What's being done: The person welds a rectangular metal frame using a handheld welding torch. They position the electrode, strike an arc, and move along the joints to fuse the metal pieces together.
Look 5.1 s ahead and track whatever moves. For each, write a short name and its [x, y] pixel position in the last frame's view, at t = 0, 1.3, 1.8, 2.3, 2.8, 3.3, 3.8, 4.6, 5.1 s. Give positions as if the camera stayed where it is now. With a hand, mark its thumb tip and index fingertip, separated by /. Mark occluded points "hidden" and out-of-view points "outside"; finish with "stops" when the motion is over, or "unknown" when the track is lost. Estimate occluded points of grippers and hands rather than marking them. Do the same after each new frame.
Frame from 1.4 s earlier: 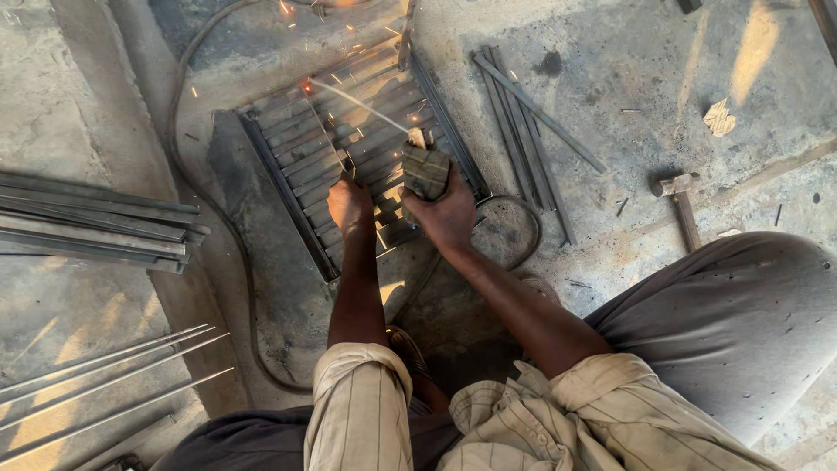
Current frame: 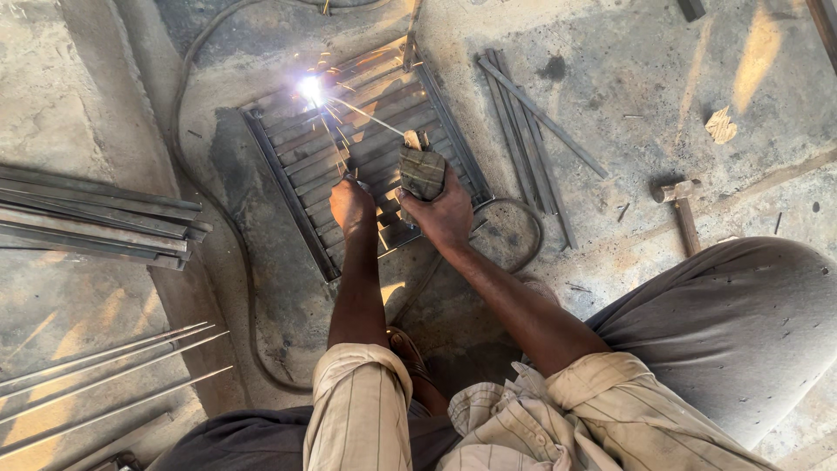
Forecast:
cloth-wrapped welding electrode holder: [421, 170] [444, 167] [490, 147] [565, 253] [555, 304] [557, 316] [554, 338] [548, 324] [549, 318]
left hand: [355, 179]/[357, 183] [355, 177]/[350, 177] [368, 191]/[356, 202] [373, 204]/[345, 203] [369, 216]/[347, 213] [368, 222]/[353, 223] [363, 212]/[355, 219] [366, 212]/[352, 214] [370, 220]/[354, 216]
right hand: [399, 193]/[425, 168] [416, 188]/[448, 164] [459, 171]/[485, 149] [539, 276]/[568, 241] [535, 336]/[566, 286] [537, 346]/[564, 297] [533, 375]/[536, 343] [535, 364]/[532, 316] [532, 354]/[535, 314]

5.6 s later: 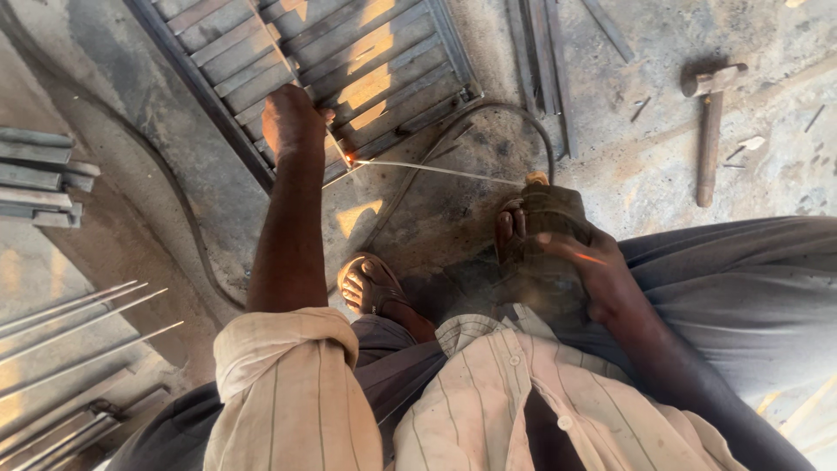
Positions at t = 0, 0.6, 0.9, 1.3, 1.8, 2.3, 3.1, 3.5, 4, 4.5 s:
cloth-wrapped welding electrode holder: [552, 238] [562, 213] [504, 250] [528, 219] [528, 210] [526, 225] [518, 244] [534, 244] stops
left hand: [331, 114]/[307, 111] [331, 112]/[309, 109] [331, 113]/[306, 106] [330, 110]/[305, 104] [330, 109]/[305, 105] [330, 109]/[303, 102] [322, 102]/[309, 107] [330, 107]/[306, 98] stops
right hand: [543, 243]/[541, 225] [543, 218]/[550, 194] [501, 288]/[528, 210] [513, 262]/[536, 199] [521, 256]/[526, 196] [504, 267]/[527, 198] [510, 286]/[525, 223] [515, 279]/[540, 222] [533, 273]/[528, 233] [550, 258]/[532, 228]

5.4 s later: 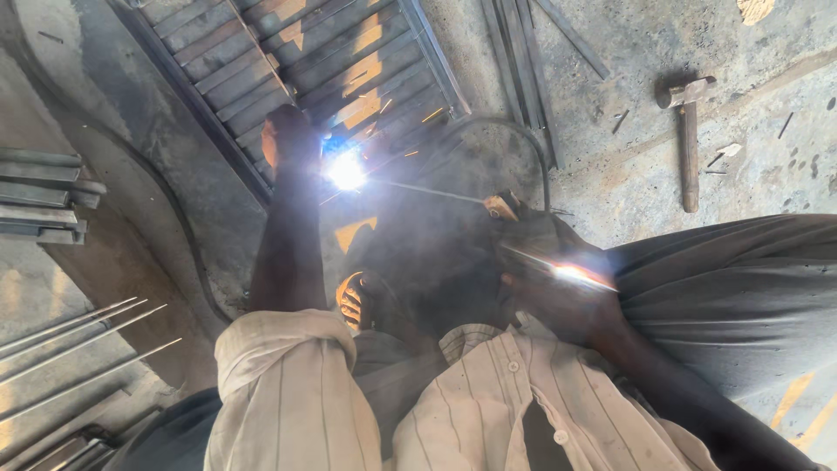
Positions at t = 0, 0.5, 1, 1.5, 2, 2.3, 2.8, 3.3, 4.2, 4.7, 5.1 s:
cloth-wrapped welding electrode holder: [526, 241] [526, 237] [524, 233] [525, 233] [524, 234] [527, 231] [572, 195] [580, 206] outside outside [817, 126]
left hand: [326, 124]/[295, 113] [331, 124]/[298, 114] [332, 127]/[298, 117] [326, 125]/[306, 121] [323, 125]/[307, 120] [321, 123]/[307, 118] [332, 121]/[304, 114] [311, 106]/[297, 120] [392, 96]/[377, 98] [490, 101]/[470, 97] [507, 91]/[473, 64]
right hand: [535, 279]/[519, 247] [525, 271]/[528, 239] [509, 274]/[528, 219] [510, 271]/[517, 241] [514, 270]/[523, 236] [536, 257]/[537, 228] [545, 222]/[564, 192] [556, 222]/[574, 190] outside outside [800, 154]/[819, 95]

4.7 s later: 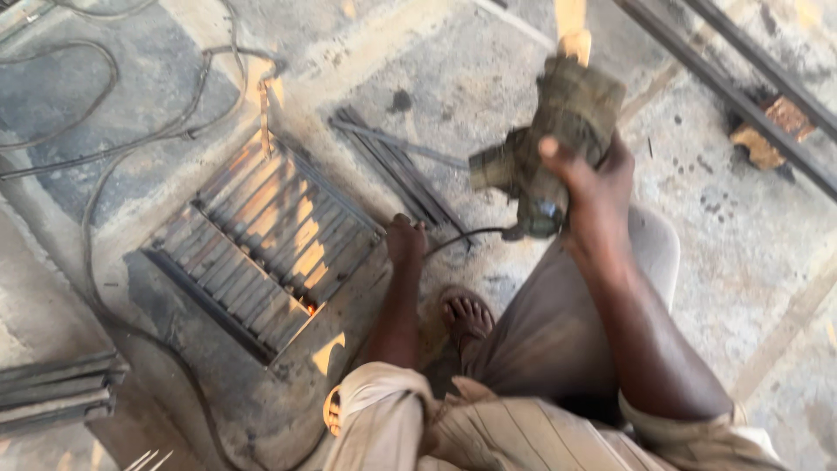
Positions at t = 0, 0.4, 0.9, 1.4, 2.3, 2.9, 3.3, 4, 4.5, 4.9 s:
cloth-wrapped welding electrode holder: [565, 137] [541, 155] [531, 159] [555, 145] [577, 142] [559, 143] [564, 147] [522, 139] [367, 153] [339, 180]
short flat steel strip: hidden hidden hidden hidden [322, 207] [290, 216] [282, 212] [286, 211] stops
left hand: [421, 219]/[406, 222] [434, 207]/[401, 201] [414, 197]/[418, 205] [416, 218]/[418, 226] [346, 235]/[347, 238] [322, 242]/[323, 251] [313, 234]/[301, 229] [320, 230]/[306, 222] stops
right hand: [548, 148]/[566, 111] [521, 176]/[548, 136] [514, 171]/[543, 132] [548, 157]/[557, 123] [577, 152]/[571, 117] [559, 168]/[553, 133] [572, 177]/[569, 135] [497, 167]/[519, 124] [354, 176]/[379, 138] [326, 207]/[352, 172]

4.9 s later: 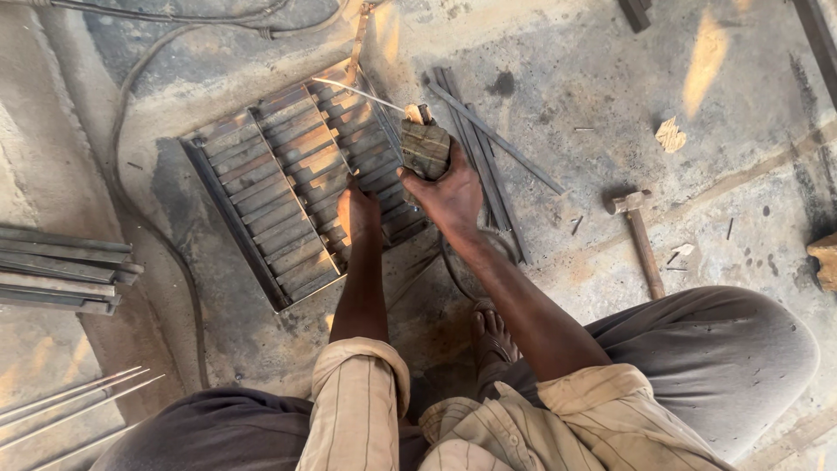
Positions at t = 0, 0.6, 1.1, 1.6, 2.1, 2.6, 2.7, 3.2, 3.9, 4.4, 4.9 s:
cloth-wrapped welding electrode holder: [424, 148] [423, 146] [451, 133] [484, 118] [458, 133] [450, 130] [442, 135] [414, 154] stops
right hand: [401, 171]/[438, 144] [400, 162]/[443, 127] [419, 144]/[473, 111] [451, 130]/[503, 102] [430, 148]/[484, 118] [419, 144]/[466, 116] [415, 149]/[461, 119] [390, 174]/[430, 137] [381, 176]/[419, 140] stops

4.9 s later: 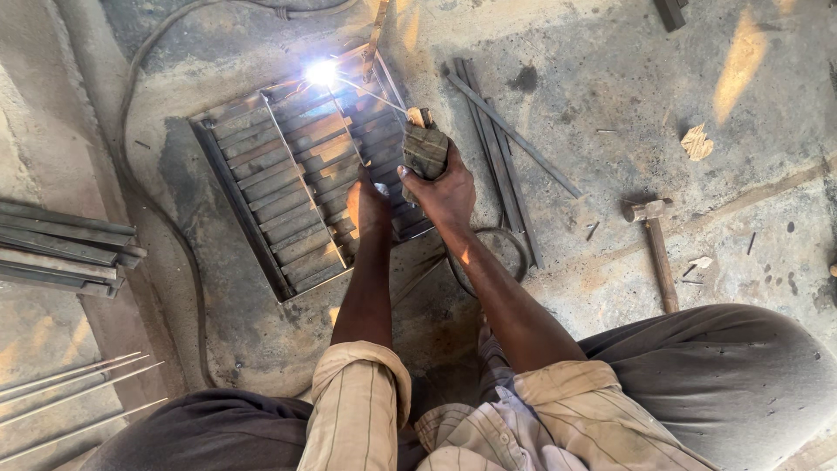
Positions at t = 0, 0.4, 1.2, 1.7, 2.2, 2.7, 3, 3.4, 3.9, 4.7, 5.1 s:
cloth-wrapped welding electrode holder: [424, 149] [424, 149] [424, 149] [424, 148] [424, 149] [457, 140] [542, 184] [586, 297] [545, 303] [528, 311] [522, 315]
short flat steel strip: [357, 147] [357, 147] [358, 146] [358, 146] [358, 146] [354, 151] [351, 149] [354, 151] [351, 154] [355, 163] [355, 165]
left hand: [379, 185]/[363, 164] [378, 187]/[363, 164] [383, 184]/[363, 165] [381, 186]/[365, 165] [381, 185]/[367, 162] [376, 180]/[365, 159] [382, 184]/[360, 162] [380, 189]/[358, 192] [382, 194]/[370, 202] [381, 202]/[356, 199] [380, 203]/[356, 196]
right hand: [398, 170]/[439, 138] [399, 169]/[437, 137] [399, 168]/[436, 138] [398, 169]/[436, 139] [394, 165]/[434, 134] [427, 161]/[465, 131] [512, 212]/[564, 167] [562, 312]/[595, 278] [525, 327]/[562, 284] [510, 337]/[543, 292] [504, 346]/[529, 307]

